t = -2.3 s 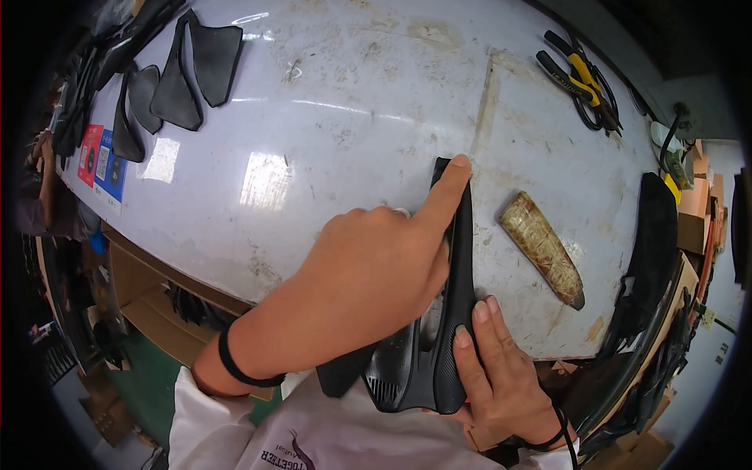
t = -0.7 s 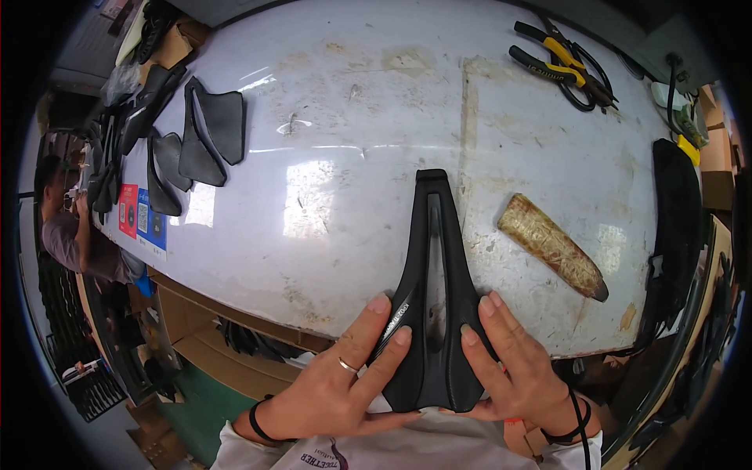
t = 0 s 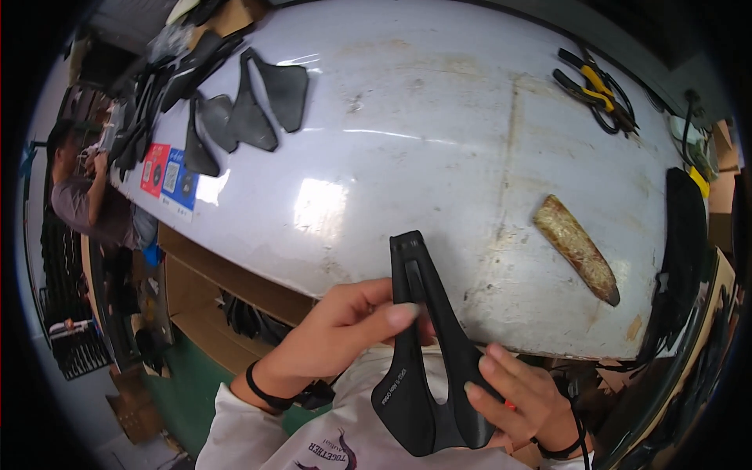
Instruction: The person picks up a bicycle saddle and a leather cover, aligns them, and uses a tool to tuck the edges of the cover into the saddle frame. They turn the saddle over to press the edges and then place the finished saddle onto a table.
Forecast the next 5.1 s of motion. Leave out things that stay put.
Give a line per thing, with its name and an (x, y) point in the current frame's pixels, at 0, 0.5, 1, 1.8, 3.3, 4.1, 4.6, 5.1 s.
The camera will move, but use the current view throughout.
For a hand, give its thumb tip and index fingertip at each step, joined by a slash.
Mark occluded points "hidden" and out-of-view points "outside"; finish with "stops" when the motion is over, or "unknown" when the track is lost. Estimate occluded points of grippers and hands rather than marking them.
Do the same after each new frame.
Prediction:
black leather-covered bicycle saddle: (431, 358) (436, 355) (463, 400) (470, 400) (467, 368) (461, 388) (463, 384) (475, 373)
flat scraper tool with tape-wrapped handle: (577, 249) (577, 249) (577, 249) (577, 249) (577, 249) (546, 313) (516, 359) (518, 365)
left hand: (398, 303)/(424, 292) (422, 359)/(422, 358) (446, 422)/(440, 414) (442, 429)/(426, 416) (490, 368)/(491, 317) (505, 354)/(512, 335) (492, 356)/(514, 336) (491, 354)/(504, 337)
right hand: (469, 434)/(475, 383) (471, 439)/(470, 400) (515, 356)/(468, 345) (477, 440)/(482, 428) (549, 302)/(546, 276) (488, 453)/(509, 443) (522, 423)/(542, 421) (504, 465)/(518, 432)

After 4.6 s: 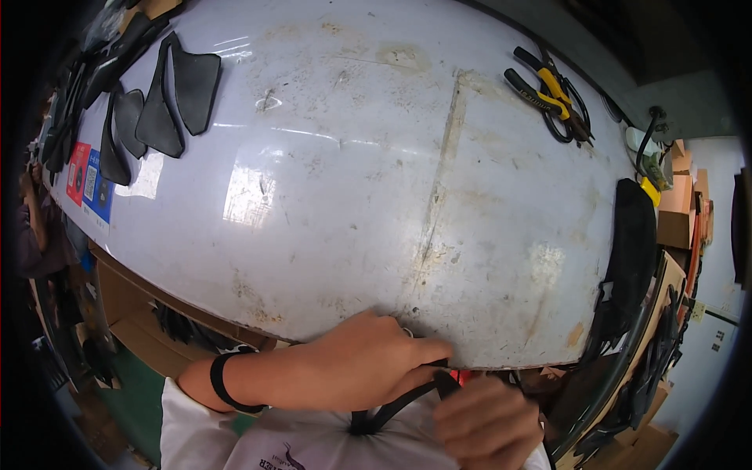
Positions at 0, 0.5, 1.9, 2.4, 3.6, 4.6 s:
black leather-covered bicycle saddle: (397, 404) (409, 396) (408, 389) (424, 378) (445, 385) (382, 365)
flat scraper tool with tape-wrapped handle: (450, 388) (462, 385) (566, 443) outside (471, 462) outside
left hand: (425, 376)/(448, 355) (424, 376)/(437, 357) (405, 375)/(408, 357) (385, 414)/(397, 372) (417, 423)/(431, 390) (357, 424)/(373, 378)
right hand: (463, 452)/(484, 443) outside/(460, 455) (523, 458)/(506, 431) outside/(524, 440) outside outside

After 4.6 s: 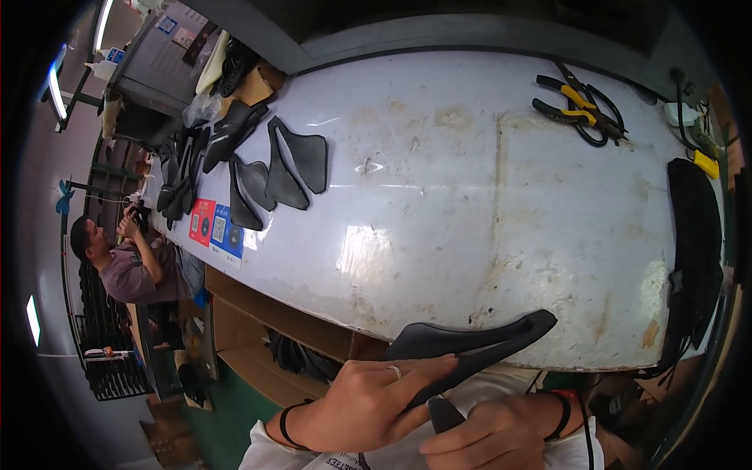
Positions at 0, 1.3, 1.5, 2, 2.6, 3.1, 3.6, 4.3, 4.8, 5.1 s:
black leather-covered bicycle saddle: (458, 350) (463, 344) (463, 344) (468, 341) (472, 335) (469, 342) (471, 340) (428, 339) (388, 347) (412, 360)
flat scraper tool with tape-wrapped handle: (447, 417) (444, 390) (465, 403) (453, 387) (532, 415) (462, 367) (523, 417) (601, 402) (563, 415) (492, 435)
left hand: (431, 402)/(449, 360) (423, 401)/(451, 354) (433, 397)/(461, 351) (438, 392)/(458, 348) (443, 371)/(436, 318) (435, 362)/(420, 345) (465, 349)/(439, 332) (522, 350)/(492, 343) (472, 389)/(431, 363) (417, 388)/(372, 365)
right hand: outside outside/(462, 465) outside outside/(469, 455) (498, 419)/(502, 411) (425, 445)/(440, 435) (490, 417)/(501, 413) (563, 434)/(566, 399) (494, 396)/(497, 371) (444, 394)/(497, 366)

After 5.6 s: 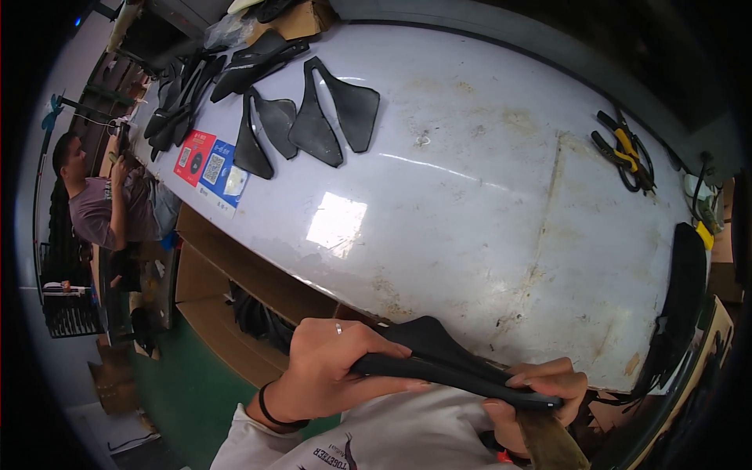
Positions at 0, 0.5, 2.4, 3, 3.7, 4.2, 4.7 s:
black leather-covered bicycle saddle: (437, 358) (461, 316) (502, 377) (501, 387) (503, 390) (505, 391) (512, 394)
flat scraper tool with tape-wrapped handle: (548, 439) (543, 394) (514, 397) (525, 412) (534, 375) (528, 390) (513, 390)
left hand: (417, 386)/(390, 356) (426, 329)/(421, 286) (489, 377)/(499, 350) (498, 372)/(499, 357) (501, 390)/(480, 371) (497, 401)/(465, 388) (491, 410)/(467, 389)
right hand: (477, 405)/(536, 381) (513, 398)/(535, 379) outside/(516, 461) outside (511, 469)/(539, 440) outside/(520, 457) (466, 459)/(498, 447)

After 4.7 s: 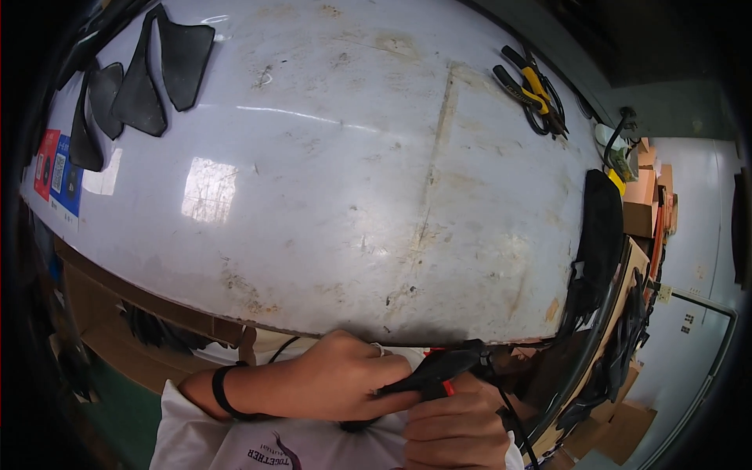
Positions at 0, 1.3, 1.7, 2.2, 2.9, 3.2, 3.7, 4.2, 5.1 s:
black leather-covered bicycle saddle: (429, 376) (432, 375) (432, 375) (453, 385) (455, 363) (454, 358) (453, 355) (459, 378) (453, 360)
flat scraper tool with tape-wrapped handle: (432, 391) hidden (397, 404) (566, 403) (506, 425) (542, 404) (543, 407) (531, 414) (473, 403)
left hand: (411, 398)/(375, 382) (405, 396)/(403, 369) (406, 401)/(399, 374) (428, 424)/(443, 395) (431, 411)/(443, 360) (446, 416)/(462, 373) (459, 412)/(464, 363) (469, 414)/(452, 362) (410, 409)/(443, 351)
right hand: outside/(438, 457) outside/(383, 469) outside/(406, 468) (489, 418)/(506, 340) (444, 403)/(489, 362) (458, 415)/(489, 378) (468, 410)/(489, 374) outside/(541, 441) outside

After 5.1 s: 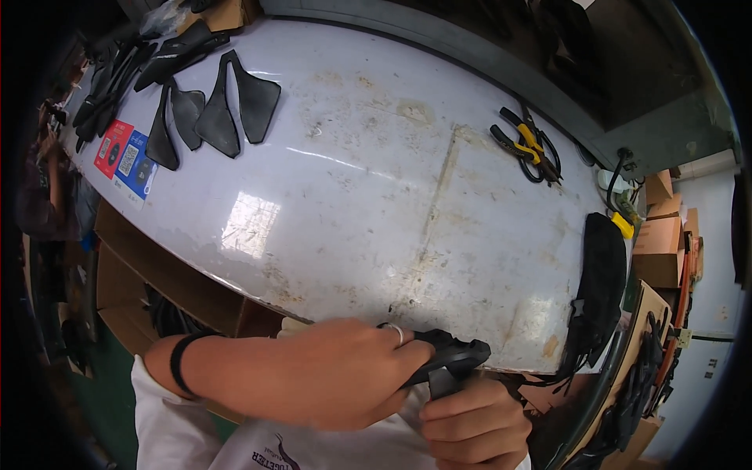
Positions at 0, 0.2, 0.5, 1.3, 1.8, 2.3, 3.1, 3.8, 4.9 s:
black leather-covered bicycle saddle: (437, 355) (405, 369) (409, 371) (455, 355) (457, 368) (487, 360) (493, 328) (375, 353) (383, 367)
flat scraper tool with tape-wrapped handle: (444, 384) (460, 386) (429, 405) (503, 433) (511, 384) (470, 404) (424, 411) (425, 413) (399, 370)
left hand: (394, 393)/(430, 347) (320, 424)/(359, 374) (344, 443)/(367, 397) (392, 407)/(421, 359) (387, 413)/(425, 376) (422, 427)/(467, 366) (447, 398)/(472, 332) (406, 362)/(423, 342) (408, 368)/(419, 350)
right hand: outside/(451, 461) outside/(456, 463) outside (496, 465)/(486, 443) outside/(520, 447) outside/(466, 466) outside outside/(483, 446) (419, 462)/(429, 436)

